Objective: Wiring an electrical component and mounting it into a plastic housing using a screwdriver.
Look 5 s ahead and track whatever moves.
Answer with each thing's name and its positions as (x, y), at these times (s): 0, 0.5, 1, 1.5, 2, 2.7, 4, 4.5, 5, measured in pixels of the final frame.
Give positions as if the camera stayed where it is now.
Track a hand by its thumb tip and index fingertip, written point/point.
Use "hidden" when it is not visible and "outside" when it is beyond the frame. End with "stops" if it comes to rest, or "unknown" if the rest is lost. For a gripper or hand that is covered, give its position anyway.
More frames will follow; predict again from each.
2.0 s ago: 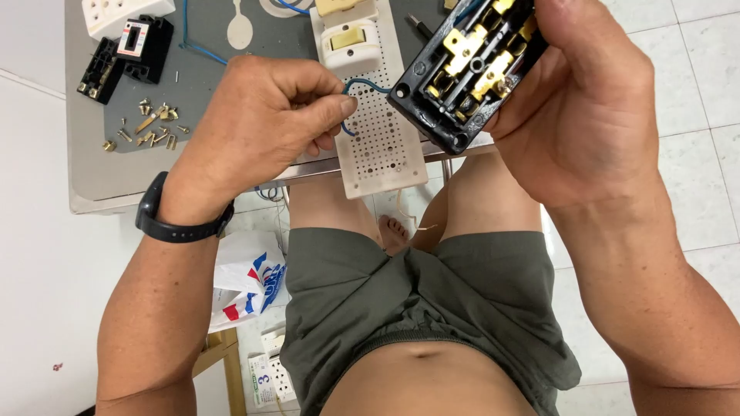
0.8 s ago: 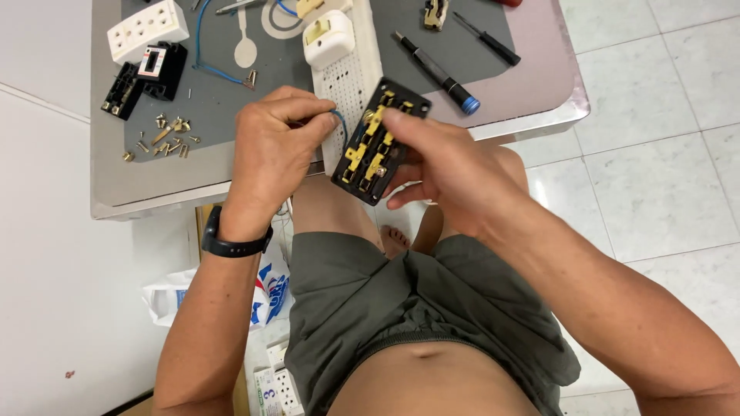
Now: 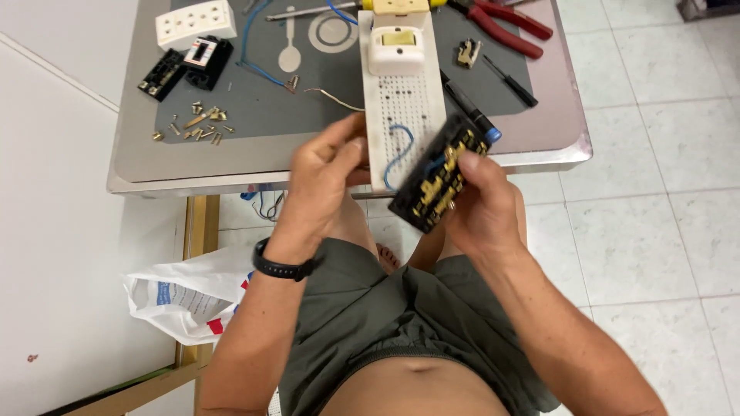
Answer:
black switch base with brass contacts: (439, 173) (467, 195) (452, 181) (446, 181) (402, 185) (382, 151) (311, 70) (277, 64) hidden
white perforated mounting board with switch: (402, 92) (419, 120) (413, 141) (423, 128) (386, 121) (367, 88) (371, 66) (348, 63) (322, 55)
short blue wire: (405, 150) (421, 197) (402, 206) (406, 194) hidden hidden (394, 153) (364, 165) (353, 143)
shorter cream wire: hidden hidden hidden hidden hidden hidden (389, 44) (358, 55) (391, 47)
longer cream wire: (335, 98) (344, 123) (352, 136) (361, 151) (464, 106) hidden (382, 119) (361, 161) (342, 119)
left hand: (365, 143)/(372, 112) (382, 167)/(387, 199) (331, 177)/(336, 201) (338, 182)/(336, 149) (360, 167)/(377, 143) (377, 149)/(354, 96) (310, 141)/(335, 104) (268, 141)/(318, 104) (250, 122)/(307, 90)
right hand: (466, 156)/(444, 153) (478, 171)/(458, 163) (444, 168)/(444, 145) (438, 162)/(439, 145) (384, 165)/(414, 128) (394, 144)/(417, 79) (461, 170)/(459, 161) (377, 106)/(403, 56) (425, 104)/(411, 89)

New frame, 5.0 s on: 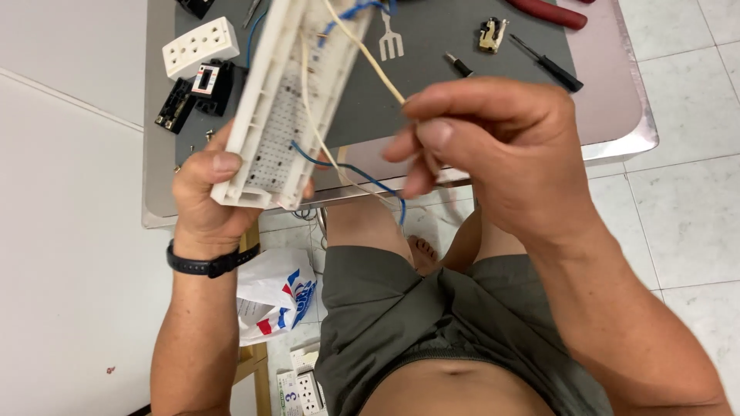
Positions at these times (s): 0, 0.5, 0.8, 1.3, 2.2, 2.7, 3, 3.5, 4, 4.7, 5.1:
white perforated mounting board with switch: (295, 92) (314, 117) (334, 113) (335, 94) (357, 69) stops
short blue wire: (353, 170) (341, 165) (345, 154) (332, 136) (366, 120) stops
shorter cream wire: (376, 67) (332, 141) (408, 51) (421, 52) (408, 48) (407, 46) (406, 49) (414, 51) (416, 52) stops
longer cream wire: (330, 156) (353, 168) (376, 172) (362, 159) (382, 190) stops
left hand: (238, 166)/(300, 113) (260, 127)/(333, 110) (280, 115)/(330, 109) (303, 109)/(294, 65) (352, 119)/(352, 127) (369, 125)/(364, 102) (361, 121)/(363, 159) (352, 109)/(365, 116) (378, 126)/(358, 98) (376, 130)/(352, 139) (329, 117)/(331, 103)
right hand: (424, 127)/(406, 111) (345, 118)/(351, 131) (366, 107)/(377, 128) (383, 114)/(378, 118) (374, 109)/(371, 110) (377, 110)/(375, 107) (372, 117)/(376, 114) (382, 116)/(381, 111) (384, 113)/(385, 114) (390, 117)/(397, 119) (390, 106)/(394, 115)

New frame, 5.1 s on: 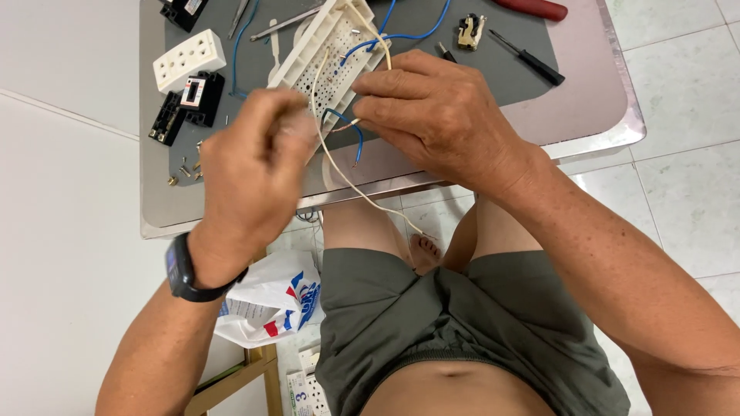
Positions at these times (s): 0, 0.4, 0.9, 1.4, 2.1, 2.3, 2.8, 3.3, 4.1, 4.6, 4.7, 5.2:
shorter cream wire: (385, 51) (382, 52) (392, 53) (395, 56) (400, 65) (388, 75) stops
longer cream wire: (349, 183) (349, 183) (349, 183) (349, 183) (329, 183) (314, 166) (300, 142) (306, 131) stops
left hand: (299, 119)/(302, 105) (344, 120)/(322, 179) (369, 129)/(347, 132) (369, 135)/(350, 136) (379, 215)/(391, 222) (349, 200)/(344, 200) (342, 187)/(339, 202) (318, 182)/(317, 180) (329, 182)/(327, 226) (331, 192)/(335, 192) (318, 175)/(324, 220) (328, 200)/(315, 231)
right hand: (359, 105)/(365, 115) (355, 112)/(371, 120) (366, 119)/(371, 114) (372, 116)/(380, 123) (442, 124)/(406, 132) (402, 145)/(401, 135) (338, 178)/(321, 168) (346, 185)/(330, 166) (340, 170)/(342, 174) (344, 176)/(343, 180) (343, 173)/(342, 179) (351, 184)/(335, 176)

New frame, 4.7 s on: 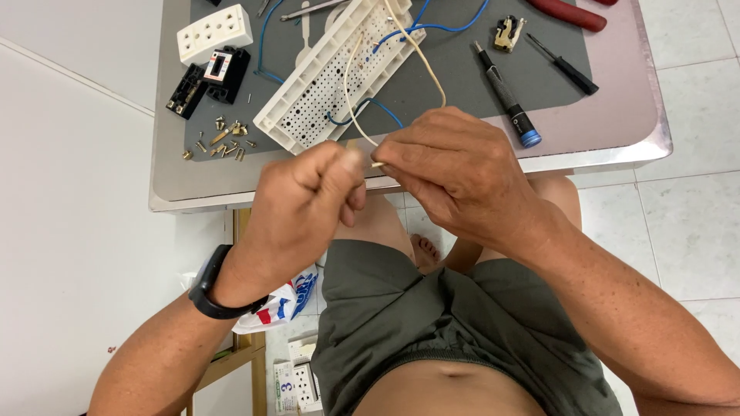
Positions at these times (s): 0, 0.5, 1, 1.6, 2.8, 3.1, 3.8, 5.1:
white perforated mounting board with switch: (338, 72) (338, 72) (338, 72) (338, 74) (320, 88) (313, 89) (313, 83) (329, 80)
short blue wire: (370, 102) (370, 102) (370, 102) (368, 117) (354, 94) (351, 88) (340, 112) hidden
shorter cream wire: (427, 62) (427, 62) (427, 62) (411, 70) hidden hidden (349, 80) hidden
longer cream wire: (348, 106) (348, 108) (366, 110) (344, 128) (349, 167) (354, 167) (351, 163) (375, 151)
left hand: (355, 157)/(353, 204) (363, 183)/(344, 214) (324, 151)/(326, 162) (291, 109)/(268, 64) (289, 120)/(268, 82) (282, 106)/(261, 77) (283, 97)/(268, 73) (298, 99)/(284, 64)
right hand: (383, 157)/(380, 163) (386, 170)/(375, 159) (386, 190)/(391, 181) (364, 192)/(366, 180) unknown

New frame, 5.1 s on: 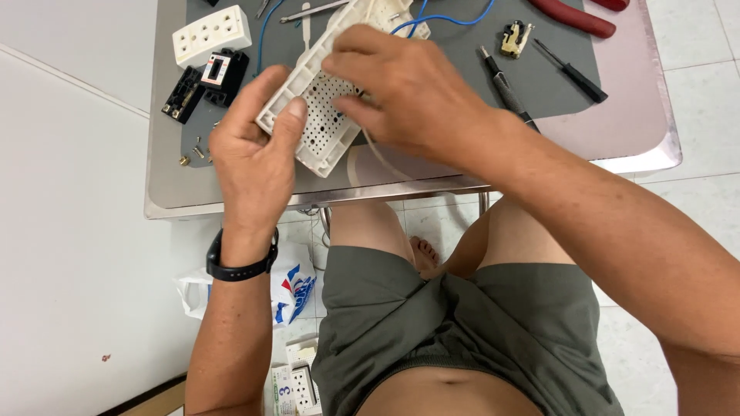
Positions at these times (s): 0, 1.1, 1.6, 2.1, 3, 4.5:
white perforated mounting board with switch: (335, 87) (349, 79) (351, 80) (350, 84) (347, 88) (338, 95)
short blue wire: hidden (379, 84) (381, 90) (380, 89) (380, 89) (353, 105)
longer cream wire: (382, 159) (376, 130) (375, 128) (375, 132) (393, 114) (358, 79)
right hand: (347, 92)/(338, 71) (456, 186)/(444, 198) (429, 193)/(453, 209) (421, 195)/(443, 206) (418, 185)/(425, 193) (377, 75)/(398, 100)

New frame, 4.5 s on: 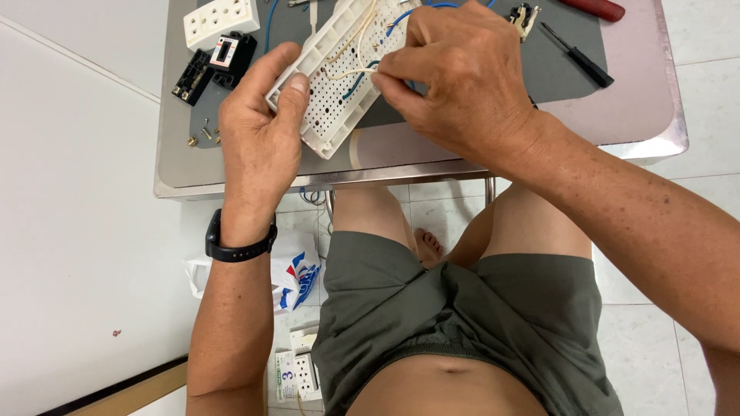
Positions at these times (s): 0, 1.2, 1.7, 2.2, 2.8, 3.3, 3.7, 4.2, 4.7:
white perforated mounting board with switch: (341, 74) (342, 71) (393, 53) (396, 72) (405, 66) (411, 73) stops
short blue wire: (356, 84) (352, 96) (352, 103) (353, 110) hidden hidden hidden hidden hidden
shorter cream wire: (347, 46) (352, 44) (353, 87) (382, 90) (394, 82) (403, 76) (401, 75) (388, 85) (383, 88)
longer cream wire: (361, 58) (369, 35) (436, 48) (444, 52) (417, 69) (398, 82) (397, 82) (388, 94) (385, 94)
left hand: (300, 79)/(295, 47) (308, 82)/(300, 47) (382, 136)/(366, 113) (373, 115)/(357, 45) (416, 74)/(417, 95) (398, 89)/(392, 69) (382, 76)/(397, 65) (379, 79)/(381, 64) (372, 70)/(383, 73)
right hand: (379, 54)/(400, 79) (388, 65)/(402, 102) (380, 95)/(403, 130) (405, 108)/(410, 134) (429, 108)/(417, 47) (416, 91)/(410, 84) (414, 85)/(396, 80) (396, 83)/(386, 95) (387, 94)/(383, 95)

